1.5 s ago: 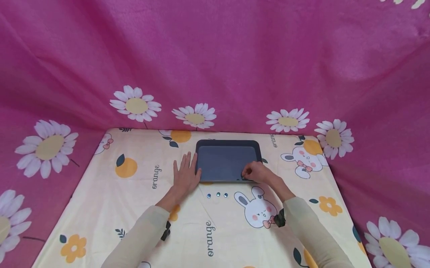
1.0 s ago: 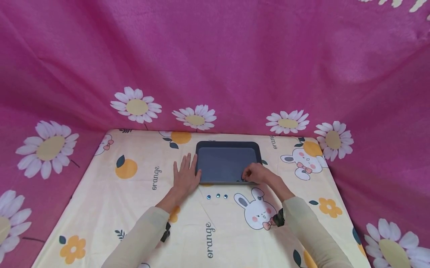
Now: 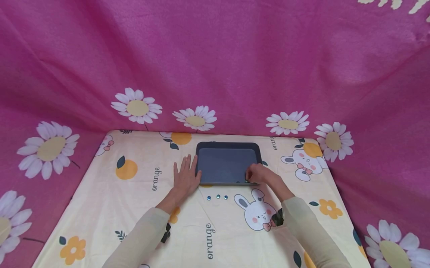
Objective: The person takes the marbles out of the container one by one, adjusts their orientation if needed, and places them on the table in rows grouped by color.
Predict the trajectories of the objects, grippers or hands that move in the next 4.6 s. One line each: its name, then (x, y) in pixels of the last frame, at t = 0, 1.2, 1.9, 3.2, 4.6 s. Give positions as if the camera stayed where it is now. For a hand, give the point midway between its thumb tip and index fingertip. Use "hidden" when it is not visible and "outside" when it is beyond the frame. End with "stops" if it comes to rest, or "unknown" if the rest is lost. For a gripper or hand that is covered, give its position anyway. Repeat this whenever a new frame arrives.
green glass marble: hidden (243, 172) (210, 208) (208, 214) (207, 215)
right hand: (250, 178) (244, 169) (214, 204) (209, 210) (222, 197)

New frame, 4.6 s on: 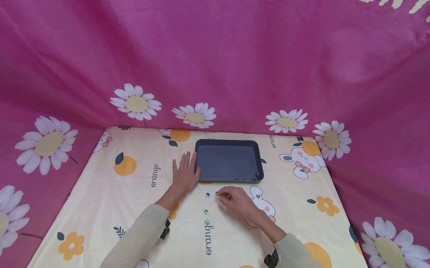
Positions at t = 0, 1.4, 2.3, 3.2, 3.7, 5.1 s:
right hand: (221, 195) (257, 172) (258, 170) (249, 160) (251, 162) (234, 194)

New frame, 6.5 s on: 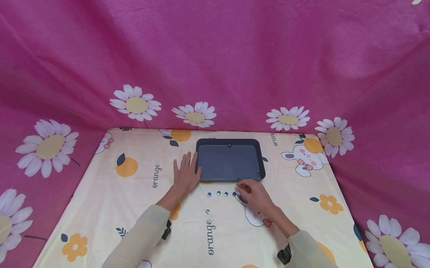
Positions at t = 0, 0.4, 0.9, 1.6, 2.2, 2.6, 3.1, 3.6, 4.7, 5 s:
blue glass marble: hidden hidden hidden hidden (245, 170) (249, 175) (247, 188) (245, 193) stops
right hand: (239, 186) (249, 174) (250, 174) (252, 175) (248, 168) (252, 171) (249, 185) (247, 191) (245, 184) (244, 169)

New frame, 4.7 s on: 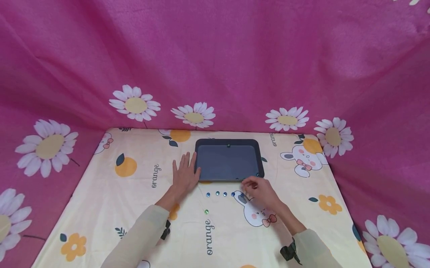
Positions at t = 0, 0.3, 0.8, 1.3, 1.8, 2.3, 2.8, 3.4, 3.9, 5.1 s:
green glass marble: (228, 145) (228, 145) (228, 145) (228, 145) (229, 147) (229, 147) hidden hidden (229, 155) (216, 203)
right hand: (244, 184) (243, 169) (236, 150) (234, 145) (232, 146) (232, 146) (232, 148) (234, 147) (232, 150) (217, 201)

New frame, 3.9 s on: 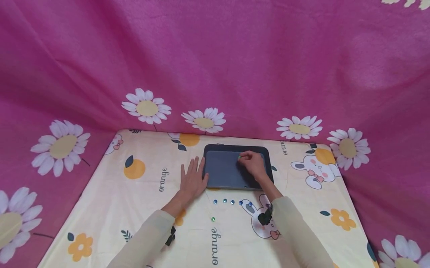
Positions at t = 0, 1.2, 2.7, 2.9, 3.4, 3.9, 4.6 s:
green glass marble: (239, 162) (224, 210) (222, 218) stops
right hand: (241, 156) (225, 209) (225, 215) (225, 214) (227, 209) (247, 180) (247, 179)

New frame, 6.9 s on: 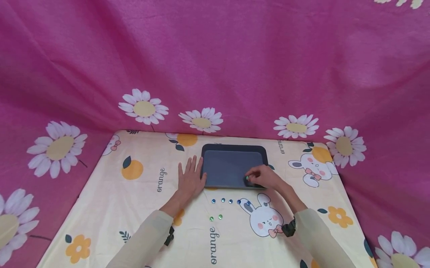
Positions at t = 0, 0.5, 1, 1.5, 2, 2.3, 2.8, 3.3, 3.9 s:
green glass marble: (248, 178) (246, 192) (239, 210) (233, 218) (230, 216) stops
right hand: (249, 176) (248, 190) (241, 208) (234, 215) (231, 213) (231, 213) (233, 211) (247, 183) (250, 176)

